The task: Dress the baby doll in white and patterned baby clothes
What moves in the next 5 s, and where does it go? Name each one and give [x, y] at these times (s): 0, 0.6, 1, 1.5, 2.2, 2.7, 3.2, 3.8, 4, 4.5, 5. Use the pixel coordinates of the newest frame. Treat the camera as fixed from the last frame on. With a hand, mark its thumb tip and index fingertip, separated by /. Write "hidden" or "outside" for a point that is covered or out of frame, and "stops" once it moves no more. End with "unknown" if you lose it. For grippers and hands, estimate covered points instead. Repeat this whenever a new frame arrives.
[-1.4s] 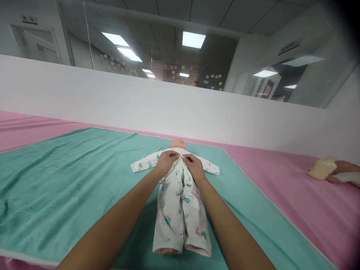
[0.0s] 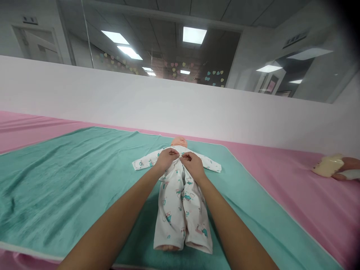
left hand: [179, 155]/[179, 155] [179, 155]/[179, 155] [180, 156]/[181, 156] [178, 156]/[180, 157] [179, 156]/[181, 158] [176, 157]/[176, 153] [177, 155]/[176, 153] [174, 162]/[178, 160] [173, 165]/[175, 166] [178, 168]/[176, 168] [176, 166]/[177, 167]
right hand: [183, 158]/[182, 157] [186, 158]/[183, 158] [184, 157]/[182, 158] [185, 158]/[182, 159] [183, 158]/[180, 160] [182, 160]/[179, 158] [182, 160]/[183, 156] [181, 165]/[184, 161] [181, 166]/[185, 164] [183, 167]/[187, 170] [183, 167]/[185, 169]

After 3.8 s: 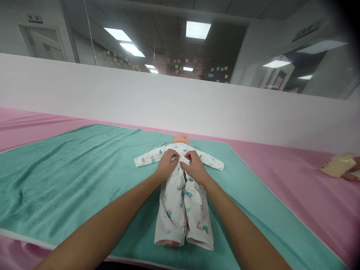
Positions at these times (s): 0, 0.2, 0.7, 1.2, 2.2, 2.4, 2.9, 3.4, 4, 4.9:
left hand: [176, 159]/[179, 158] [174, 162]/[176, 163] [179, 165]/[177, 166] [177, 163]/[178, 164] [180, 160]/[181, 159] [179, 160]/[179, 159] [179, 161]/[177, 163] [179, 164]/[178, 165] [176, 166]/[177, 163] [176, 165]/[177, 158]
right hand: [183, 162]/[186, 158] [183, 163]/[186, 161] [184, 165]/[188, 167] [184, 165]/[186, 166] [182, 162]/[183, 165] [182, 161]/[182, 164] [181, 163]/[181, 164] [181, 166]/[182, 160] stops

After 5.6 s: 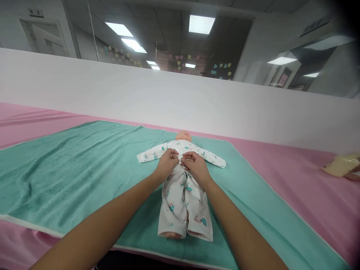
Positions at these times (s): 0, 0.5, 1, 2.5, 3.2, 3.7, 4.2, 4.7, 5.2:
left hand: [178, 161]/[178, 155] [180, 159]/[179, 156] [176, 159]/[181, 158] [165, 169]/[168, 169] [168, 175]/[166, 177] [147, 152]/[142, 155] [143, 147]/[138, 138] [137, 148]/[131, 138] [139, 150]/[135, 141]
right hand: [183, 159]/[184, 156] [185, 158]/[185, 156] [188, 159]/[186, 157] [205, 169]/[208, 176] [206, 161]/[206, 170] [222, 159]/[225, 165] [228, 155]/[229, 159] [233, 156]/[235, 159] [231, 157]/[233, 160]

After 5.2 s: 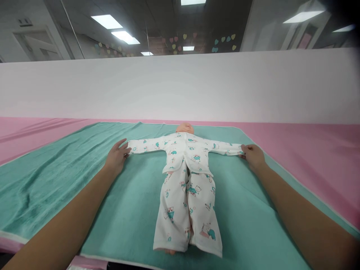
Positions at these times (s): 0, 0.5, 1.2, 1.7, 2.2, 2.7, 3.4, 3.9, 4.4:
left hand: [133, 150]/[128, 140] [137, 154]/[138, 149] [135, 153]/[137, 149] [135, 153]/[137, 151] [136, 153]/[138, 151] [135, 153]/[138, 151] [167, 136]/[168, 134] [181, 133]/[183, 134] [180, 133]/[181, 132]
right hand: [241, 146]/[243, 149] [234, 150]/[231, 144] [180, 141]/[179, 142] [183, 143]/[180, 135] stops

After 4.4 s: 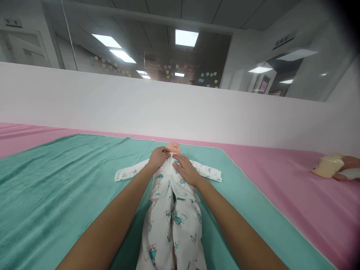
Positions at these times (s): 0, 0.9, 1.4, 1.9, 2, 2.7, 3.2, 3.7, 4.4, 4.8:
left hand: [170, 154]/[171, 153] [173, 156]/[177, 158] [176, 154]/[177, 157] [175, 154]/[176, 157] [175, 154]/[176, 157] [174, 154]/[175, 156] [174, 156]/[174, 155] [173, 156]/[172, 154] stops
right hand: [175, 164]/[171, 157] [176, 154]/[176, 161] [180, 156]/[178, 158] [179, 158]/[179, 159] [179, 158]/[179, 158] [179, 159]/[175, 159] [179, 160]/[173, 161] [180, 159]/[175, 160] stops

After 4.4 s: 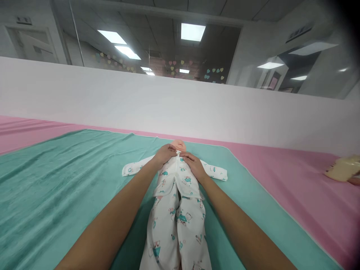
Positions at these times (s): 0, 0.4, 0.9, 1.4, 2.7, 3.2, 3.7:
left hand: [177, 154]/[176, 151] [178, 153]/[176, 151] [179, 152]/[176, 151] [177, 155]/[176, 151] [176, 153]/[179, 151] [178, 151]/[178, 150] [178, 153]/[183, 153]

